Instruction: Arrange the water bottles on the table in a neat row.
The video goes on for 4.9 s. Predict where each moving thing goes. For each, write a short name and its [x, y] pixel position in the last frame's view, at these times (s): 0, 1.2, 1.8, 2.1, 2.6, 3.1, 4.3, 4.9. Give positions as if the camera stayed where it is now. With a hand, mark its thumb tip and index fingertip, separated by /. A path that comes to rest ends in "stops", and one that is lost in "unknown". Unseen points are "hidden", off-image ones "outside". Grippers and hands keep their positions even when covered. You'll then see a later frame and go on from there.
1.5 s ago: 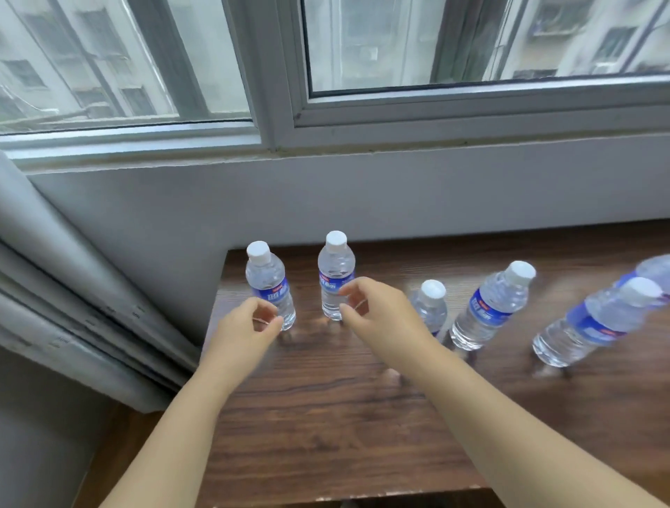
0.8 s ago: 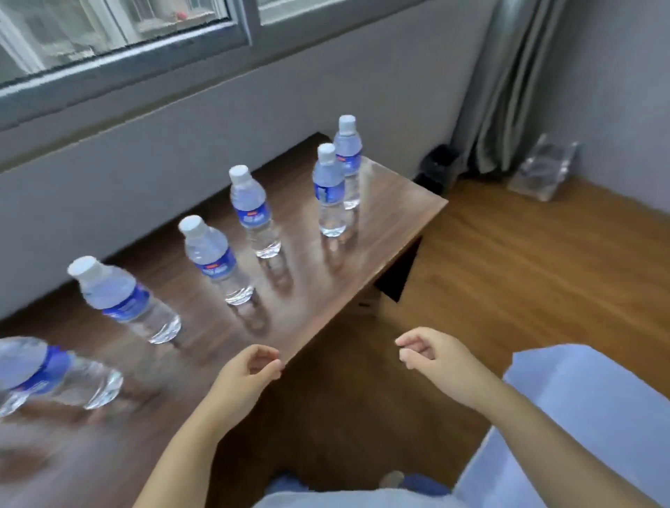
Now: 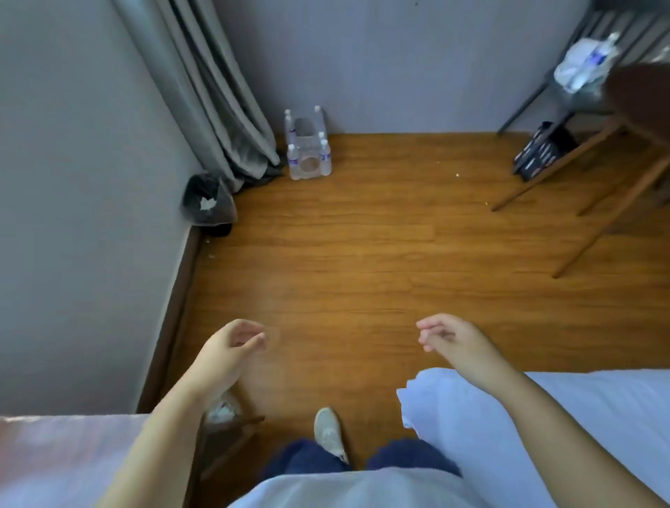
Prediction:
clear water bottle with blue label: hidden [290, 120] [290, 120] [290, 121] [294, 124] [302, 126] [340, 106] [334, 104]
clear water bottle with blue label: hidden [307, 51] hidden hidden hidden hidden [320, 143] [302, 123]
left hand: [265, 335]/[267, 332] [266, 67]/[266, 64] [275, 97]/[275, 96] [277, 131]/[277, 128] [279, 129]/[280, 124] [289, 129]/[291, 121] [322, 136]/[321, 133] [305, 113]/[301, 110]
right hand: [425, 339]/[416, 332] [343, 68]/[338, 64] [301, 103]/[298, 99] [291, 125]/[292, 124] [290, 123]/[292, 121] [298, 123]/[301, 120] [340, 100]/[344, 100] [333, 100]/[336, 99]

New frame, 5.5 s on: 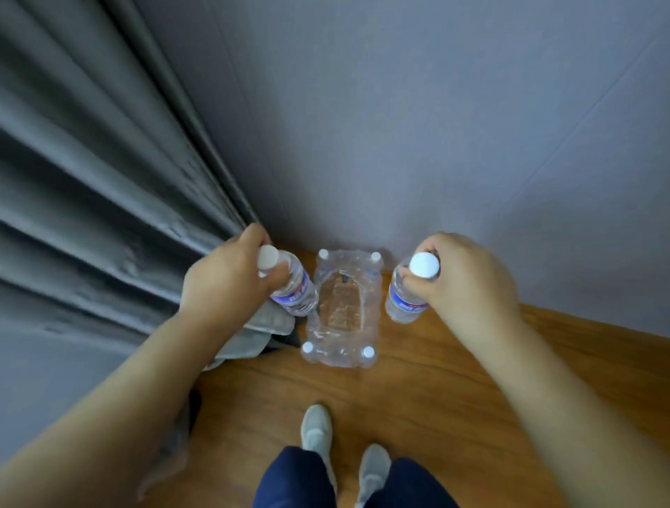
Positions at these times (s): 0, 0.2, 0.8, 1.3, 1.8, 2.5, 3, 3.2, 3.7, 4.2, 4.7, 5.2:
clear water bottle with blue label: [410, 290] [371, 295] hidden hidden hidden hidden hidden hidden hidden hidden hidden hidden
clear water bottle with blue label: [289, 283] [224, 310] hidden hidden hidden hidden hidden hidden hidden hidden hidden hidden
left hand: [288, 257]/[267, 250] [164, 272]/[124, 268] unknown
right hand: [402, 266]/[420, 262] [345, 263]/[370, 249] unknown

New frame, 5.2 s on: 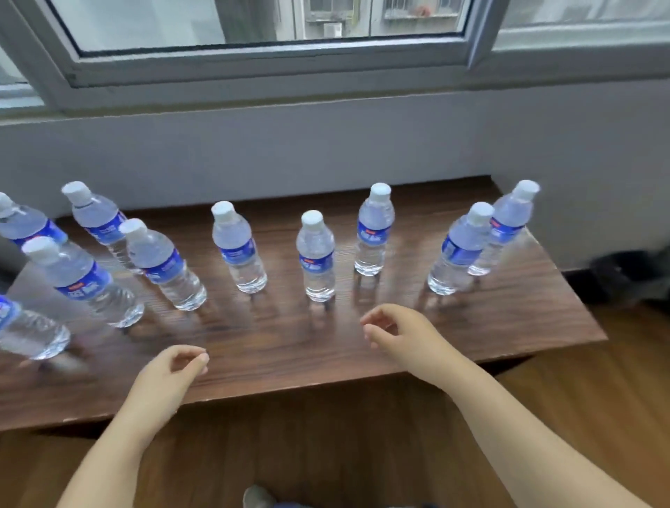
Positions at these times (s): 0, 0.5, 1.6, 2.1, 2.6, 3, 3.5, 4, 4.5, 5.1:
clear water bottle with blue label: [506, 226] [506, 226] [514, 198] [511, 148] [499, 143] stops
clear water bottle with blue label: [461, 249] [461, 249] [454, 214] [456, 154] [466, 148] [469, 140] [470, 140] [470, 142] [468, 142] [474, 141]
left hand: [205, 359]/[208, 358] [407, 322]/[405, 306] [475, 229]/[451, 218] [470, 171]/[454, 160] [478, 164]/[462, 155] [478, 159]/[469, 148] [474, 167]/[467, 153] [474, 165]/[460, 154] stops
right hand: [365, 326]/[359, 326] [548, 310]/[538, 305] [488, 217]/[500, 203] [491, 170]/[503, 153] [482, 164]/[491, 148] [482, 162]/[496, 141] [484, 161]/[498, 140] [486, 162]/[494, 141] stops

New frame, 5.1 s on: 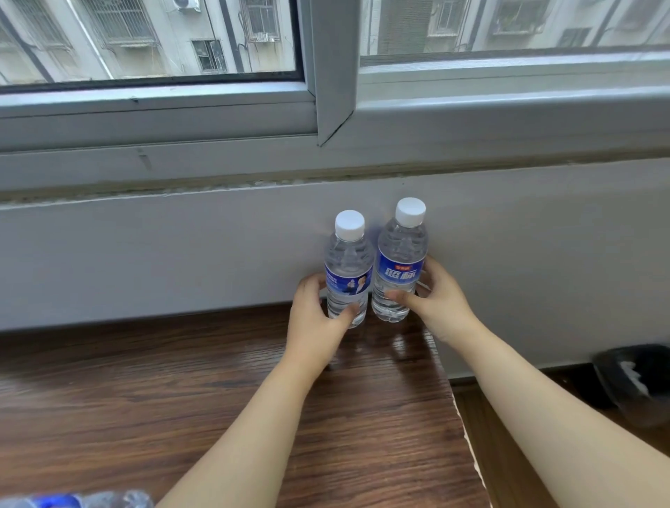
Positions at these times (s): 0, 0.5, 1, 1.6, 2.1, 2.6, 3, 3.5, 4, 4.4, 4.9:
clear water bottle with blue label: [79, 501] [79, 501] [79, 501] [79, 501] [79, 501] [79, 501] [79, 501] [79, 501] [79, 501] [104, 486] [141, 433]
left hand: [362, 304]/[339, 278] [371, 306]/[351, 278] [373, 301]/[348, 275] [370, 303]/[339, 277] [369, 304]/[337, 278] [366, 312]/[340, 282] [366, 312]/[337, 278] [302, 397]/[304, 386] outside outside outside
right hand: [386, 293]/[400, 253] [385, 294]/[405, 256] [386, 293]/[404, 255] [386, 293]/[405, 256] [391, 292]/[409, 255] [382, 302]/[407, 264] [382, 304]/[408, 264] [357, 380]/[351, 376] outside/[100, 494] outside outside/[79, 454]

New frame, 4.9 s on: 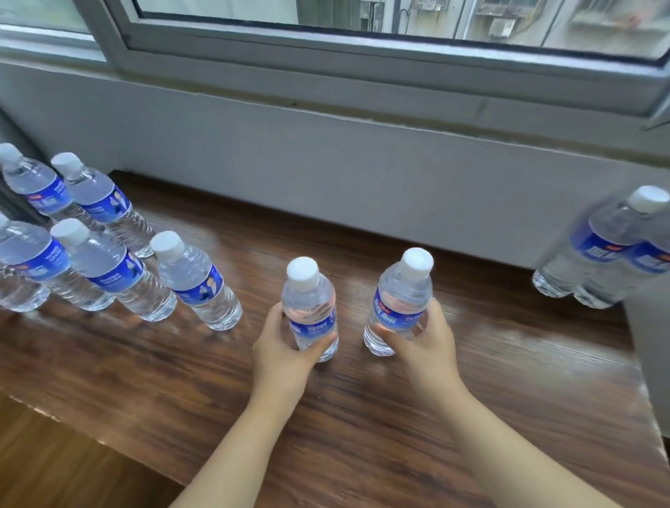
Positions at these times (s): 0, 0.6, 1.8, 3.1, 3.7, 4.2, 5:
clear water bottle with blue label: [398, 303] [517, 251] [519, 233] [518, 232] [533, 233] [547, 236] [543, 251]
clear water bottle with blue label: [311, 310] [452, 234] [477, 223] [475, 223] [487, 224] [499, 226] [507, 236]
left hand: [336, 339]/[305, 301] [472, 258]/[450, 229] [495, 245]/[467, 218] [488, 255]/[465, 227] [491, 264]/[475, 235] [502, 265]/[486, 236] [437, 282]/[435, 270]
right hand: [373, 327]/[398, 292] [487, 262]/[520, 244] [505, 249]/[537, 226] [493, 261]/[532, 240] [516, 266]/[542, 253] [529, 268]/[556, 259] [483, 287]/[482, 278]

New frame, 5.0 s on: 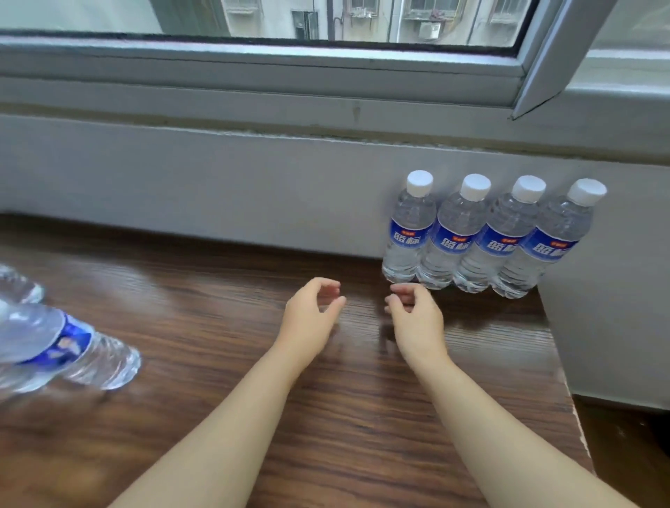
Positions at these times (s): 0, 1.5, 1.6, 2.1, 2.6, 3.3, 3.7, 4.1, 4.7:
clear water bottle with blue label: [65, 346] [10, 350] [25, 342] [198, 258] [312, 230] [338, 226] stops
clear water bottle with blue label: [21, 375] outside outside [110, 269] [244, 227] [281, 217] [286, 220] stops
left hand: [342, 300]/[340, 287] outside [5, 362]/outside [151, 294]/[134, 269] [269, 256]/[258, 232] [304, 248]/[286, 224] [301, 255]/[284, 231] [307, 257]/[293, 229] [307, 256]/[288, 229]
right hand: [392, 296]/[389, 288] [23, 377]/[52, 332] [32, 372]/[64, 327] [189, 287]/[216, 254] [294, 252]/[324, 231] [318, 251]/[346, 226] [323, 251]/[357, 222] [314, 247]/[358, 224] [311, 254]/[350, 227]

